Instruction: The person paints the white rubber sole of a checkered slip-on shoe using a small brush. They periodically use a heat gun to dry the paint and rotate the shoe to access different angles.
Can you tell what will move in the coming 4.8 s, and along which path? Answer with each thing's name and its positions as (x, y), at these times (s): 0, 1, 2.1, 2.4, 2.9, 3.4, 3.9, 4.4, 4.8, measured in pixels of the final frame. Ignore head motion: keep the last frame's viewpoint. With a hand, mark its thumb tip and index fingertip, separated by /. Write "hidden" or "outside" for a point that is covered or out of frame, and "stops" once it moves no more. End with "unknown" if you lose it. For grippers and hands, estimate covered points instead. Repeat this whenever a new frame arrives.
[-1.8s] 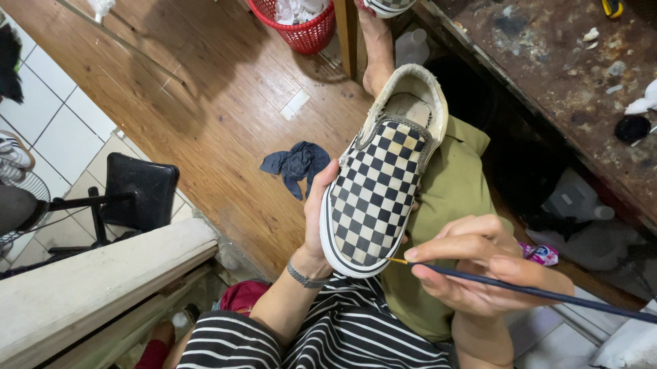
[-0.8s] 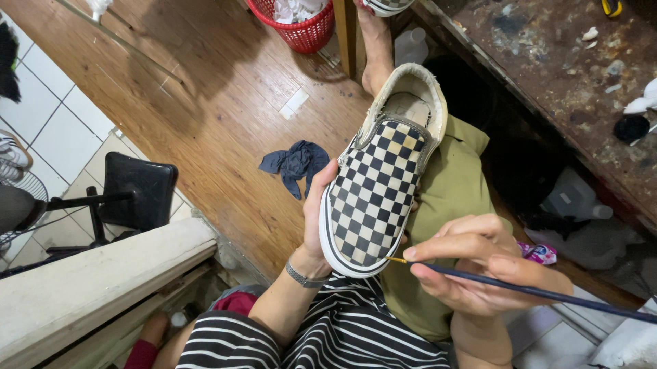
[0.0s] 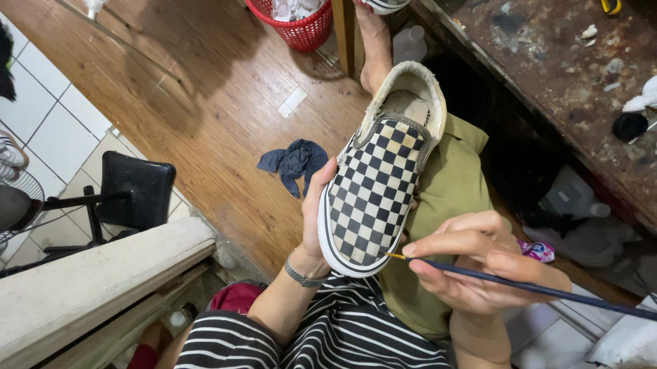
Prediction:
left hand: (335, 169)/(377, 173) (334, 169)/(376, 169) (330, 169)/(373, 167) (329, 168)/(372, 166) (327, 168)/(371, 165) (325, 167)/(370, 164) (323, 167)/(369, 163) stops
right hand: (412, 263)/(422, 253) (409, 266)/(437, 257) (416, 259)/(501, 266) (410, 266)/(441, 255) (411, 267)/(443, 257) (411, 269)/(427, 263) (413, 269)/(445, 254) (415, 263)/(481, 257) (417, 262)/(490, 252)

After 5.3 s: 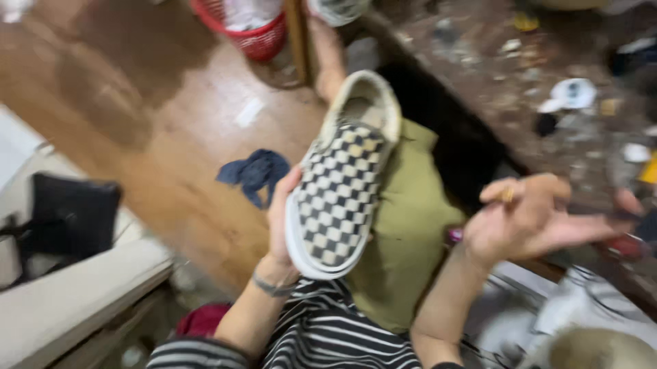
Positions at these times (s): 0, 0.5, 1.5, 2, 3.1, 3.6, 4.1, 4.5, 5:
thin blue-handled paintbrush: (560, 205) (639, 148) (518, 273) (477, 271) (474, 270) stops
right hand: (538, 198)/(620, 207) (587, 137)/(636, 144) (433, 264)/(518, 260) (381, 262)/(447, 255) (378, 262)/(434, 247) (374, 261)/(432, 249) (377, 263)/(433, 243) (374, 264)/(432, 249) (377, 265)/(438, 248)

